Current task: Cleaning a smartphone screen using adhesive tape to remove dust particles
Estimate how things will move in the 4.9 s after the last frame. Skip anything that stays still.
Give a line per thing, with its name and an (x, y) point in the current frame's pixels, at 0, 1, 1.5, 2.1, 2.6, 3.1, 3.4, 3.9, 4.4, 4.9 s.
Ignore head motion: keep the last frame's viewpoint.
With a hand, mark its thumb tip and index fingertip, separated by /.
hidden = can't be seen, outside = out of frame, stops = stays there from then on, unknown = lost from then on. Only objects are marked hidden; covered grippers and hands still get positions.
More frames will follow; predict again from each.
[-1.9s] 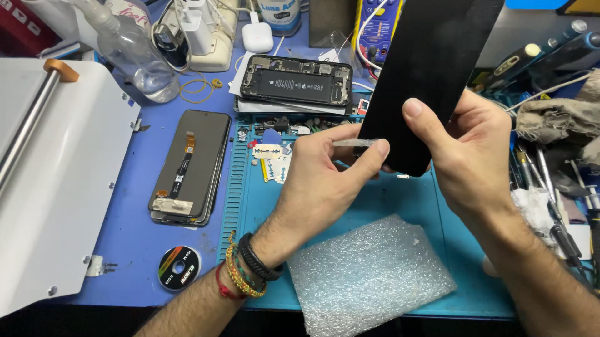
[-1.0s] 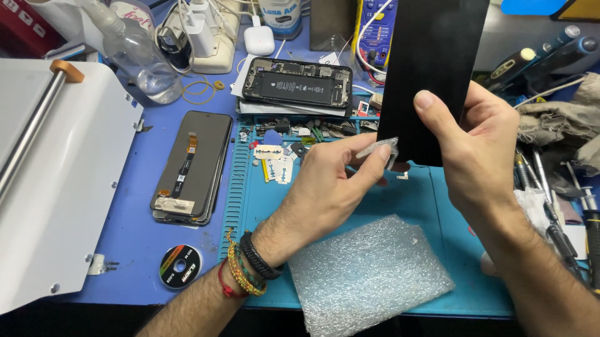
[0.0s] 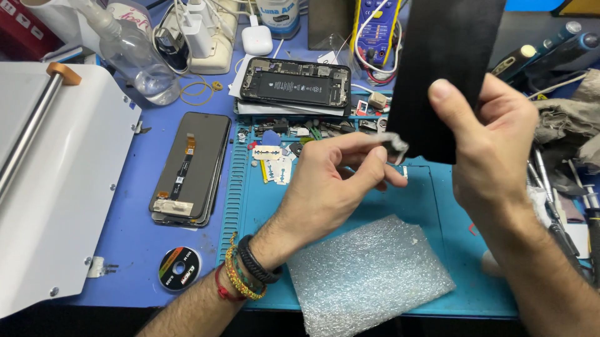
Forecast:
black smartphone screen panel: (442, 71) (425, 76) (435, 74) (430, 73) (449, 64) (429, 75) (428, 73) (436, 70) (438, 76) (452, 72)
translucent wad of adhesive tape: (392, 142) (362, 145) (387, 149) (364, 138) (397, 132) (371, 145) (367, 143) (379, 142) (363, 152) (390, 151)
left hand: (387, 153)/(401, 148) (393, 148)/(386, 166) (368, 134)/(413, 143) (391, 150)/(383, 157) (382, 147)/(409, 154) (402, 164)/(365, 171) (391, 154)/(373, 175) (403, 168)/(392, 162) (385, 141)/(379, 156) (393, 154)/(399, 140)
right hand: (435, 84)/(439, 101) (415, 97)/(414, 100) (428, 91)/(427, 97) (419, 91)/(414, 93) (446, 75)/(445, 94) (419, 93)/(415, 92) (417, 93)/(415, 93) (409, 103)/(428, 128) (402, 111)/(426, 142) (420, 102)/(443, 133)

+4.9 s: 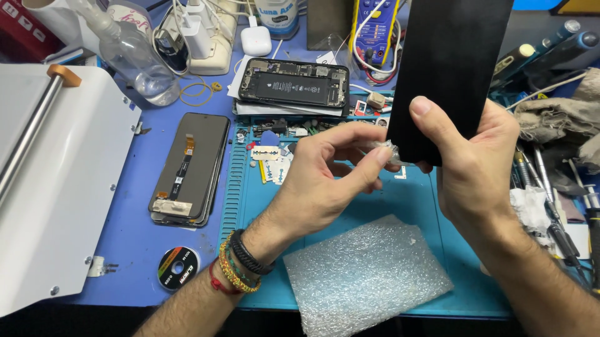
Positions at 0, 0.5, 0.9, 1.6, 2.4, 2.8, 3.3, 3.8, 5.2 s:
black smartphone screen panel: (449, 71) (434, 75) (457, 71) (443, 78) (444, 76) (439, 76) (442, 74) (432, 81) (368, 247)
translucent wad of adhesive tape: (387, 151) (361, 152) (395, 154) (369, 153) (386, 160) (369, 154) (380, 158) (350, 119) (295, 250)
left hand: (389, 154)/(396, 140) (387, 149)/(374, 164) (386, 154)/(398, 145) (396, 159)/(378, 154) (375, 156)/(399, 139) (383, 152)/(373, 160) (369, 148)/(395, 143) (336, 113)/(366, 97) (297, 271)/(285, 245)
right hand: (417, 101)/(440, 133) (403, 113)/(423, 134) (427, 96)/(448, 129) (410, 109)/(434, 133) (413, 105)/(439, 135) (406, 109)/(429, 131) (413, 104)/(437, 132) (418, 103)/(428, 122) (385, 267)/(424, 252)

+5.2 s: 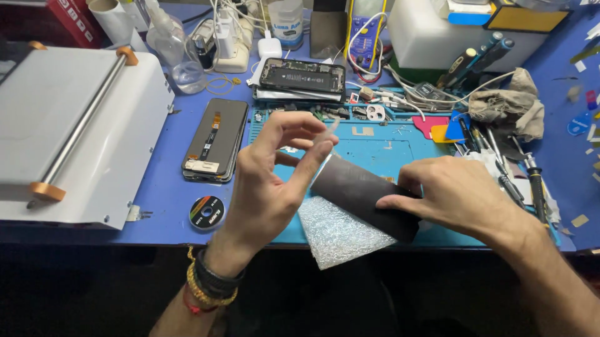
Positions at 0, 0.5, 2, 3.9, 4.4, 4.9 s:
black smartphone screen panel: (366, 198) (362, 199) (362, 199) (413, 132) (386, 198) (374, 203)
translucent wad of adhesive tape: (328, 132) (365, 275) (431, 215) hidden (558, 230) (480, 214)
bubble wrap pouch: (345, 227) (345, 227) (345, 227) (345, 227) (369, 220) (362, 216)
left hand: (330, 145)/(321, 131) (362, 270)/(365, 280) (342, 222)/(342, 164) (399, 151)/(367, 121) (383, 238)/(368, 158) (368, 251)/(342, 176)
right hand: (380, 206)/(410, 198) (381, 280)/(379, 271) (442, 207)/(429, 200) unknown

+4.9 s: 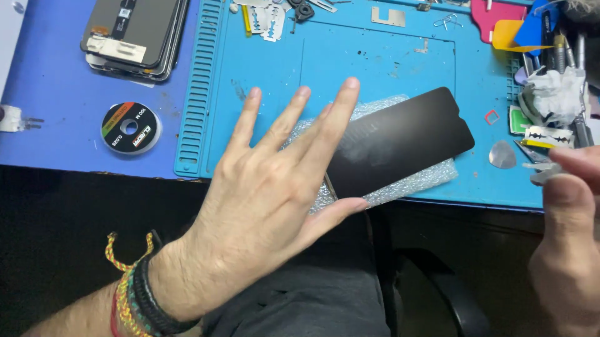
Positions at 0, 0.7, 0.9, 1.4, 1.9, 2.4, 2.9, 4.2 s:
black smartphone screen panel: (396, 143) (381, 138) (381, 140) stops
translucent wad of adhesive tape: (544, 171) (400, 137) (373, 126) (363, 134) (370, 142) (364, 141) (365, 174) hidden
bubble wrap pouch: (367, 157) (355, 140) (350, 140) stops
left hand: (367, 207)/(351, 89) (352, 185)/(331, 69) (349, 182)/(347, 75) (348, 185)/(325, 51) (352, 189)/(328, 57) (350, 188)/(322, 53) (353, 188)/(324, 51) (410, 195)/(410, 140)
right hand: (567, 177)/(555, 150) (409, 132)/(415, 121) (380, 120)/(379, 114) (370, 135)/(359, 130) (379, 184)/(363, 145) (354, 198)/(364, 128) (380, 211)/(380, 169) (388, 164)/(383, 170)

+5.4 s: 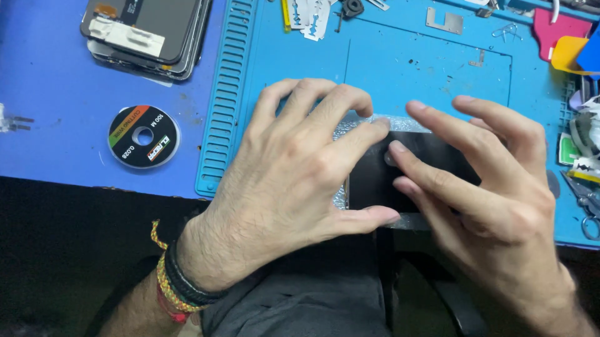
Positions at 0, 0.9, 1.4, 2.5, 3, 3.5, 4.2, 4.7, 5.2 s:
translucent wad of adhesive tape: (393, 159) (402, 168) (398, 154) (399, 152) (390, 154) (388, 152) (385, 174) (383, 181) (391, 186)
left hand: (394, 220)/(381, 126) (393, 223)/(373, 136) (400, 220)/(371, 135) (393, 209)/(371, 139) (390, 208)/(370, 137) (392, 200)/(369, 140) (396, 219)/(366, 139) (392, 210)/(366, 139) (406, 251)/(372, 118)
right hand: (401, 173)/(392, 150) (405, 216)/(401, 169) (391, 204)/(396, 147) (388, 198)/(389, 140) (391, 190)/(387, 140) (389, 184)/(386, 135) (400, 214)/(384, 171) (391, 234)/(378, 186) (416, 195)/(434, 162)

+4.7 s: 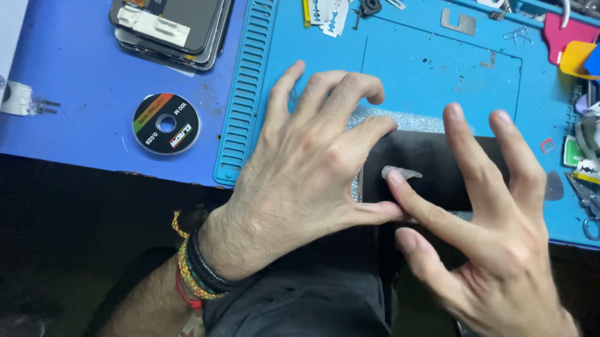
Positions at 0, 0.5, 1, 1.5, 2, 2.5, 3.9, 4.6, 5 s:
black smartphone screen panel: (441, 171) (441, 171) (438, 171) (431, 166) (432, 170) (432, 170) (432, 169) stops
translucent wad of adhesive tape: (400, 173) (407, 178) (418, 145) (384, 137) (384, 153) (377, 164) (369, 139) (372, 149) (368, 134)
left hand: (406, 203)/(383, 134) (420, 241)/(391, 113) (389, 216)/(369, 124) (401, 212)/(365, 120) (388, 217)/(361, 126) (386, 196)/(358, 132) (396, 201)/(346, 124) (388, 207)/(347, 121) (402, 203)/(340, 123)
right hand: (404, 226)/(393, 179) (429, 189)/(449, 158) (429, 130)/(422, 130) (373, 205)/(383, 120) (376, 233)/(388, 149) (377, 242)/(376, 168) (360, 207)/(372, 126) (366, 241)/(372, 160) (367, 211)/(372, 139)

